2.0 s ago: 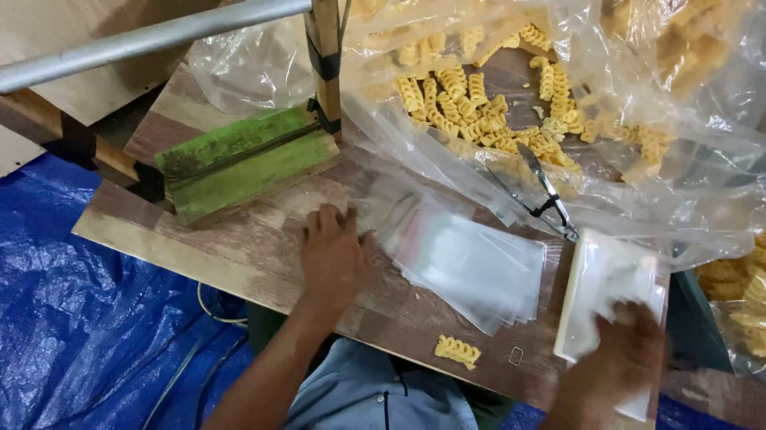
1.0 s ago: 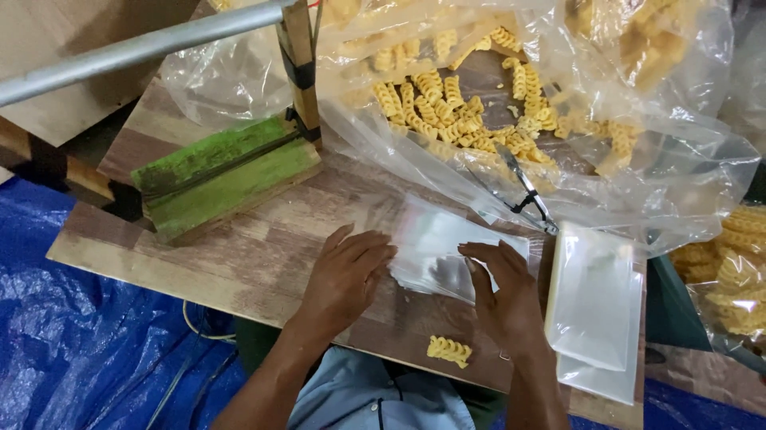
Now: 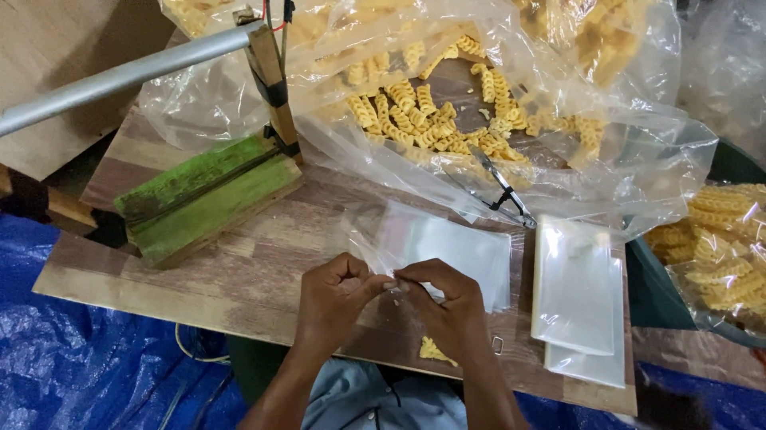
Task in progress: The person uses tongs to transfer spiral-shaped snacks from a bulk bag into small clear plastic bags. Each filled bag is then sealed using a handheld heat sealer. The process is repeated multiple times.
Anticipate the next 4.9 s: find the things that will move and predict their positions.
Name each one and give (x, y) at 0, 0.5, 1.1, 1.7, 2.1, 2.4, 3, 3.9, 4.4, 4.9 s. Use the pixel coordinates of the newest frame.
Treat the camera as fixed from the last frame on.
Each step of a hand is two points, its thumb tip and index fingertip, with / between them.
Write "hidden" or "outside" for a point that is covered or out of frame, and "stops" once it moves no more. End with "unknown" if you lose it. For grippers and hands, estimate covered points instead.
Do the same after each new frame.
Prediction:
metal tongs: (497, 189) (497, 189) (502, 196) (473, 117) (422, 72) (423, 73) (423, 77) (432, 135) (573, 247) (524, 297)
small clear plastic bag: (377, 242) (378, 227) (380, 242) (390, 235) (390, 226) (394, 226) (386, 219) (376, 213) (389, 214) (434, 231)
yellow spiral snack: hidden hidden hidden hidden hidden hidden hidden (382, 114) (475, 194) (462, 239)
left hand: (390, 277)/(363, 291) (363, 271)/(360, 268) (370, 299)/(392, 265) (382, 297)/(396, 263) (380, 292)/(393, 261) (373, 295)/(396, 260) (380, 284)/(387, 252) (374, 271)/(372, 253) (406, 246)/(404, 214) (444, 291)/(479, 245)
right hand: (401, 284)/(394, 275) (373, 283)/(374, 277) (485, 229)/(527, 187) (483, 135)/(494, 156) (408, 80)/(419, 70) (378, 40)/(399, 50) (434, 88)/(440, 84) (444, 147)/(441, 133) (601, 291)/(602, 246) (543, 333)/(549, 282)

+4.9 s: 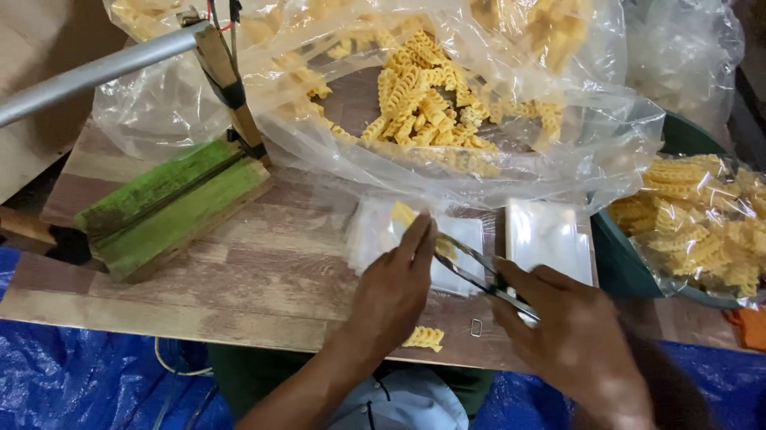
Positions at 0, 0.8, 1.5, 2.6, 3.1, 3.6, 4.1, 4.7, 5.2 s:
metal tongs: (479, 274) (455, 93) (467, 86) (496, 122) (472, 112) (412, 130) (472, 177) (428, 217) (433, 216)
small clear plastic bag: (389, 217) (337, 199) (363, 154) (373, 92) (365, 133) (347, 137) (351, 140) (362, 147) (360, 145)
yellow spiral snack: (413, 222) (345, 205) (364, 148) (372, 94) (367, 136) (352, 146) (355, 145) hidden hidden
yellow spiral snack: hidden hidden hidden hidden hidden (374, 129) (404, 128) (367, 143) (360, 135)
left hand: (404, 276)/(432, 228) (352, 243)/(341, 199) (364, 186)/(375, 158) (369, 115)/(370, 51) (356, 165)/(359, 124) (348, 181)/(352, 133) (354, 181)/(358, 131) (371, 201)/(386, 161) (377, 200)/(386, 158)
right hand: (494, 305)/(496, 256) (470, 105)/(474, 107) (487, 104)/(491, 98) (504, 146)/(516, 119) (475, 135)/(486, 121) (418, 141)/(423, 120) (489, 198)/(495, 175) (439, 237)/(447, 219) (439, 235)/(452, 204)

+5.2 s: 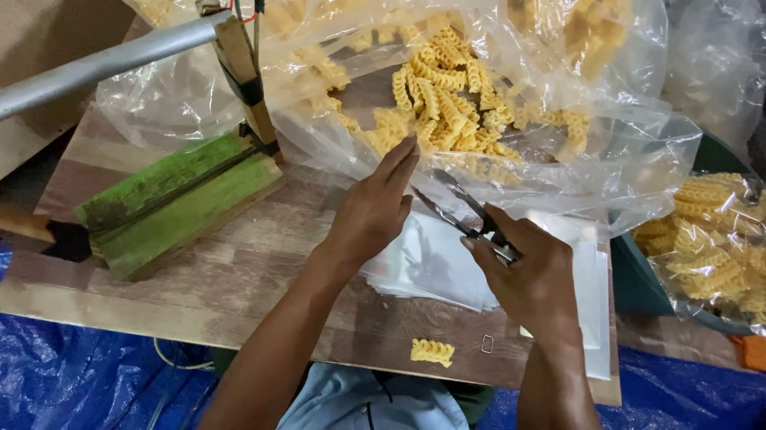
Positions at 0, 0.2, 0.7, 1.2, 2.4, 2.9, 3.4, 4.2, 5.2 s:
metal tongs: (467, 219) (455, 223) (515, 199) (482, 138) (529, 195) (480, 251) (463, 229) (541, 179) (475, 172)
small clear plastic bag: (393, 139) (397, 144) (390, 134) (392, 132) (388, 137) (388, 157) (393, 155) (403, 152) (383, 180)
yellow spiral snack: hidden hidden hidden (451, 106) (464, 130) (423, 191) (406, 157) hidden hidden
left hand: (405, 197)/(418, 154) (409, 204)/(429, 161) (397, 197)/(409, 150) (401, 194)/(414, 150) (399, 196)/(406, 151) (421, 218)/(432, 183) (421, 221)/(438, 185) (401, 178)/(409, 124) (359, 197)/(367, 140)
right hand: (472, 239)/(487, 207) (460, 237)/(466, 209) (511, 227)/(520, 193) (489, 158)/(495, 142) (537, 223)/(552, 193) (492, 283)/(507, 256) (457, 249)/(481, 225) (535, 200)/(562, 171) (431, 179)/(425, 182)

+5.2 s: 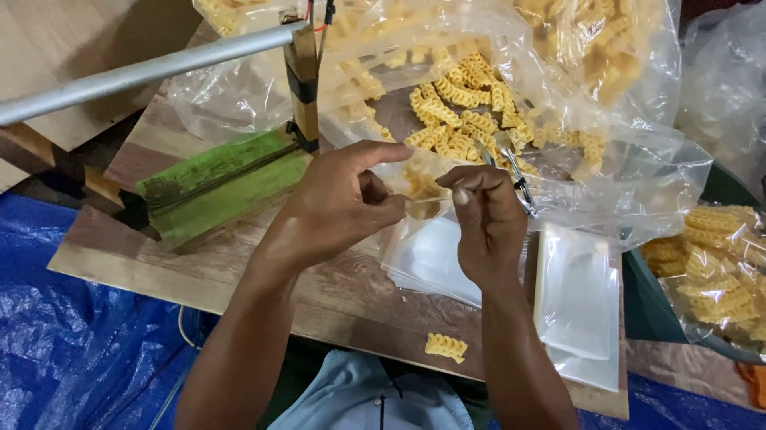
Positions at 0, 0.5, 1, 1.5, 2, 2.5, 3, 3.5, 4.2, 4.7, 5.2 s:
small clear plastic bag: (419, 189) (388, 207) (397, 257) (393, 256) (395, 252) (397, 250) (394, 256) (394, 256) (391, 253) stops
left hand: (397, 201)/(406, 152) (384, 221)/(399, 168) (388, 254)/(369, 209) (373, 235)/(374, 229) (371, 223)/(373, 222) (364, 217)/(370, 219) (365, 217)/(368, 216) (356, 219)/(360, 219) (350, 231)/(352, 229) (365, 232)/(365, 229) (360, 227)/(364, 228)
right hand: (463, 190)/(457, 193) (406, 218)/(407, 218) (448, 215)/(445, 216) (449, 224)/(441, 224) (457, 225)/(449, 226) (457, 225)/(450, 225) (392, 256)/(407, 235) (433, 238)/(435, 224) (433, 231)/(436, 224) (410, 239)/(410, 243) (427, 231)/(427, 238)

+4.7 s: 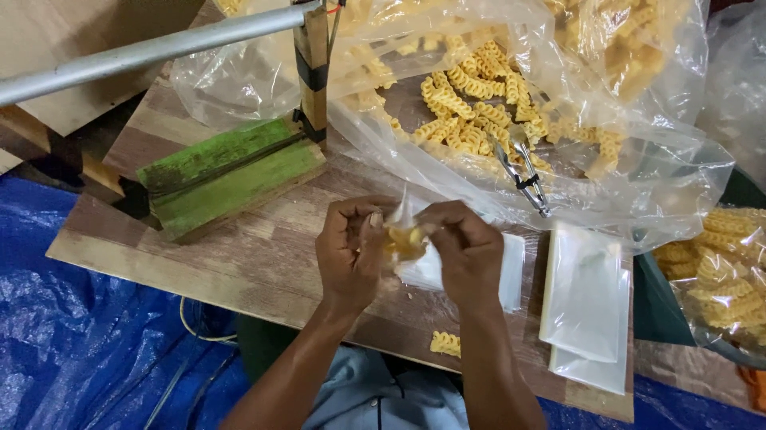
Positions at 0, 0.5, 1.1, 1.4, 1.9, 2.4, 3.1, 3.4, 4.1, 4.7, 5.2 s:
small clear plastic bag: (405, 234) (406, 233) (398, 236) (392, 241) (384, 234) (358, 223) (292, 193) (275, 191) (245, 163) (243, 150) (236, 148)
left hand: (380, 213)/(380, 211) (375, 208)/(379, 209) (366, 205)/(371, 205) (351, 198)/(352, 199) (351, 205)/(366, 181) (324, 211)/(322, 186) (244, 171)/(247, 175) (203, 151)/(214, 161) (142, 121)/(159, 122) (144, 115)/(153, 106) (134, 108)/(146, 98)
right hand: (425, 222)/(424, 226) (443, 215)/(443, 222) (447, 214)/(451, 219) (455, 201)/(467, 191) (443, 207)/(439, 202) (408, 206)/(405, 175) (342, 158)/(345, 149) (318, 125)/(325, 126) (293, 87)/(288, 91) (276, 69)/(275, 80) (274, 67)/(274, 74)

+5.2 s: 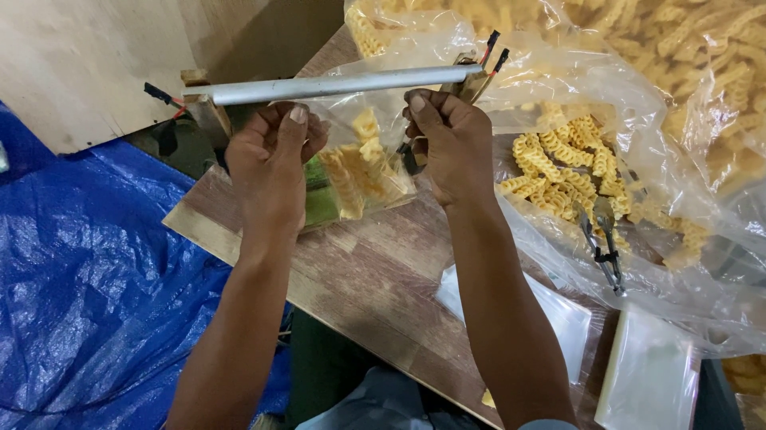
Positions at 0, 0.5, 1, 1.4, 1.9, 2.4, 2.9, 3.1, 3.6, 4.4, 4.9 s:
small clear plastic bag: (361, 160) (364, 178) (433, 263) (476, 328) (539, 376) hidden hidden hidden hidden hidden hidden
small clear plastic bag: hidden hidden hidden hidden hidden (455, 267) (452, 244) (444, 248) (455, 266) (471, 283) (474, 288)
left hand: (298, 112)/(304, 104) (305, 140)/(313, 140) (409, 235)/(411, 233) (472, 305)/(462, 305) (556, 357)/(547, 366) (441, 254)/(424, 232) (442, 258)/(430, 249) (438, 256)/(418, 239) (438, 264)/(428, 241) (465, 304)/(452, 270) (459, 307)/(450, 274)
right hand: (415, 100)/(409, 105) (428, 130)/(417, 136) (504, 248)/(504, 232) (503, 312)/(500, 308) (550, 389)/(555, 343) outside outside (668, 402)/(685, 419) (521, 319)/(540, 301) (487, 304)/(480, 303) (470, 328)/(490, 297)

